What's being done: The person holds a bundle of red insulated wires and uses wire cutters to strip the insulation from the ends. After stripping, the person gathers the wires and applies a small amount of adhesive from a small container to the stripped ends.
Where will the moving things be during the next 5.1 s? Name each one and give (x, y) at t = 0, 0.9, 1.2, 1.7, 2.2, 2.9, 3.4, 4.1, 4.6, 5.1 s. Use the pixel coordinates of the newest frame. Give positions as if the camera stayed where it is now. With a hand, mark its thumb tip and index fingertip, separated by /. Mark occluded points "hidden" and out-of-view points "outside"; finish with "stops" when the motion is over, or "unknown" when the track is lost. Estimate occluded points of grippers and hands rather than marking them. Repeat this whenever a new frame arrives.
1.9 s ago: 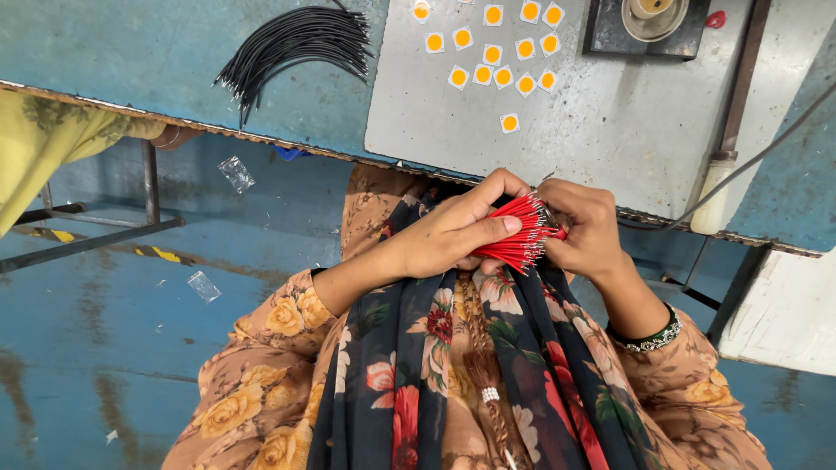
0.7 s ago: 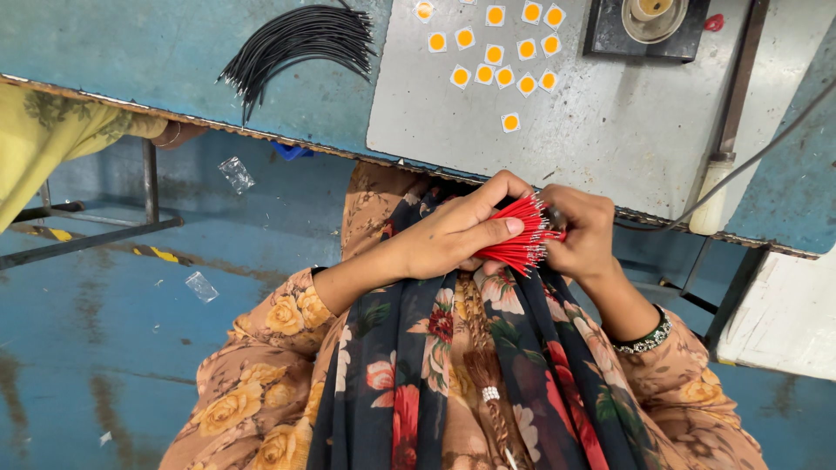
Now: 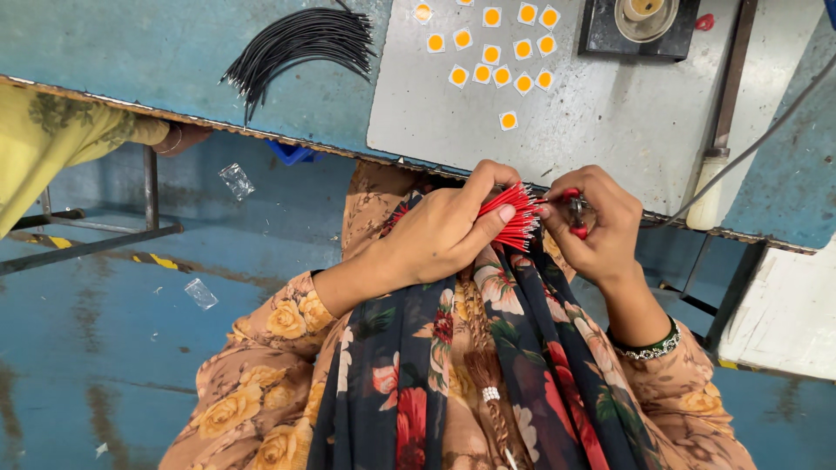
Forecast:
bundle of red wires: (509, 219) (501, 207) (499, 196) (499, 198) (506, 211) (507, 220) stops
red-handled wire cutters: (575, 213) (597, 255) (526, 240) (543, 232) (582, 229) (555, 211) (550, 232) stops
right hand: (540, 204)/(554, 196) (574, 274)/(551, 267) (552, 246)/(502, 266) (547, 231)/(514, 246) (541, 234)/(558, 213) (552, 212)/(545, 190) (536, 235)/(527, 208) (529, 238)/(521, 220) (537, 233)/(530, 207) (532, 237)/(523, 213)

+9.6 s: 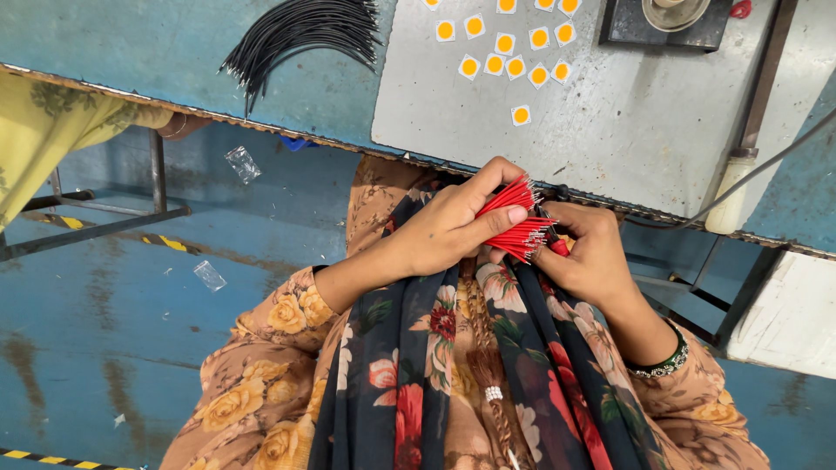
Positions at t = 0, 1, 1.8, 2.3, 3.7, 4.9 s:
red-handled wire cutters: (556, 240) (556, 239) (558, 246) (557, 244) (553, 243) (591, 224)
right hand: (536, 247)/(533, 228) (528, 244)/(517, 229) (537, 242)/(524, 233) (536, 244)/(521, 226) (531, 246)/(520, 228) (558, 220)/(559, 214)

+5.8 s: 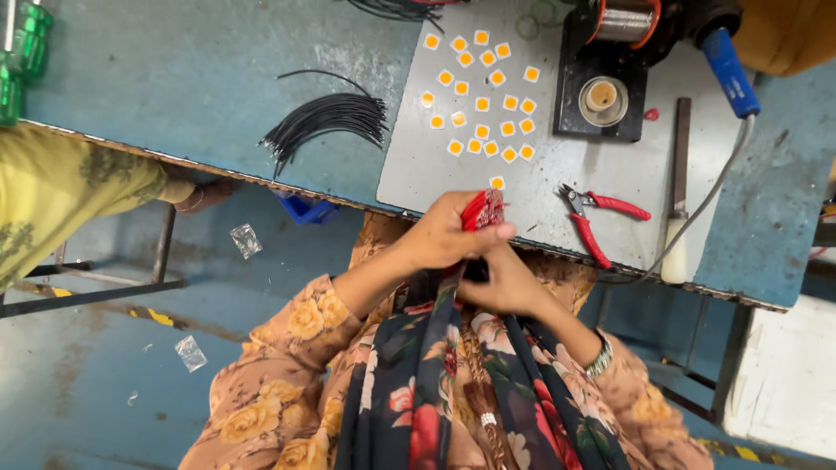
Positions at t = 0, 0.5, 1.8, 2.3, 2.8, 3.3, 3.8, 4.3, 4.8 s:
bundle of red wires: (475, 217) (319, 113) (573, 155) (556, 100) (551, 103) (577, 119) (627, 123) (610, 105) (602, 97)
left hand: (510, 232)/(495, 233) (252, 14)/(278, 57) (538, 188)/(539, 167) (530, 154)/(539, 147) (455, 113)/(456, 86) (504, 154)/(507, 126) (522, 193)/(533, 157) (511, 156)/(526, 130) (461, 102)/(532, 87)
right hand: (456, 285)/(445, 258) (419, 285)/(418, 255) (540, 122)/(548, 167) (507, 97)/(536, 103) (518, 89)/(534, 123) (546, 104)/(553, 130) (610, 94)/(606, 135) (577, 91)/(587, 127) (569, 79)/(572, 118)

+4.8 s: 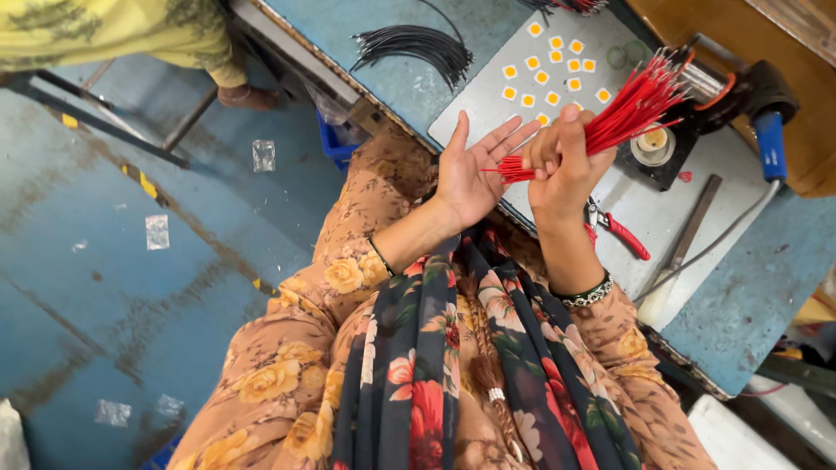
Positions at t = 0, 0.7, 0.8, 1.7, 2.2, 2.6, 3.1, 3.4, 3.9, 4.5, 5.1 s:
bundle of red wires: (594, 133) (613, 148) (605, 146) (639, 156) (653, 180) (657, 194) (560, 204) (520, 208) (509, 209) (532, 217) (545, 218)
left hand: (459, 107)/(526, 114) (482, 115)/(540, 122) (491, 104)/(566, 114) (507, 97)/(593, 105) (544, 105)/(620, 115) (536, 107)/(611, 110) (530, 254)/(588, 175) (508, 214)/(506, 191) (494, 219)/(524, 176) (512, 219)/(514, 204) (548, 238)/(539, 210)
right hand: (571, 109)/(564, 146) (589, 124)/(583, 159) (580, 124)/(578, 161) (602, 140)/(598, 180) (613, 159)/(597, 199) (610, 168)/(598, 207) (503, 210)/(513, 204) (526, 231)/(539, 232) (510, 229)/(525, 231) (541, 241)/(549, 241) (542, 232)/(551, 234)

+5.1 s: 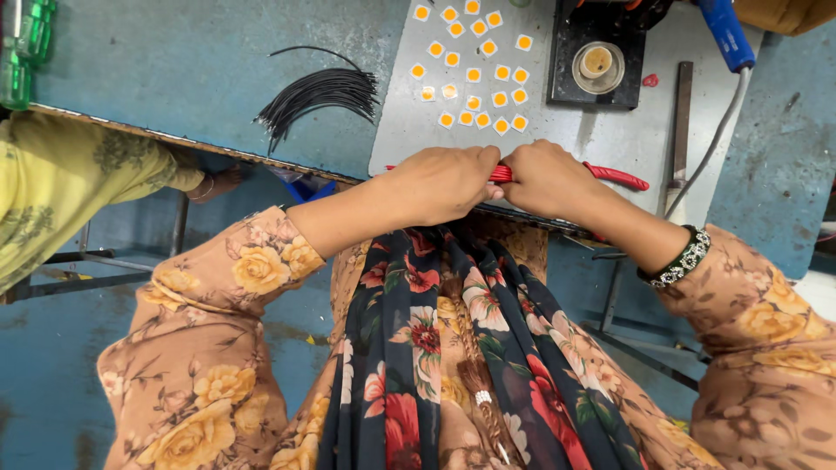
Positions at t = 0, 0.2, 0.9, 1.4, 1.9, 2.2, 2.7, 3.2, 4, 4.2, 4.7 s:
bundle of red wires: (496, 174) (498, 174) (437, 125) (418, 143) (421, 146) (428, 154) (441, 168) (442, 167) (415, 167) stops
small white container of paste: (597, 61) (597, 61) (584, 57) (590, 53) (607, 59) (557, 122) (523, 155) (516, 161) (502, 163) stops
left hand: (500, 193)/(480, 171) (505, 189)/(479, 172) (468, 123)/(439, 124) (469, 123)/(452, 137) (464, 128)/(453, 147) (467, 140)/(457, 157) (473, 175)/(449, 161) (482, 171)/(461, 160) (481, 157)/(461, 155) (485, 163)/(462, 155) (486, 171)/(461, 151)
right hand: (505, 186)/(518, 183) (502, 186)/(516, 184) (580, 80)/(602, 53) (576, 69)/(601, 43) (594, 78)/(619, 55) (546, 144)/(558, 111) (505, 179)/(519, 137) (503, 187)/(516, 143) (495, 187)/(508, 142) stops

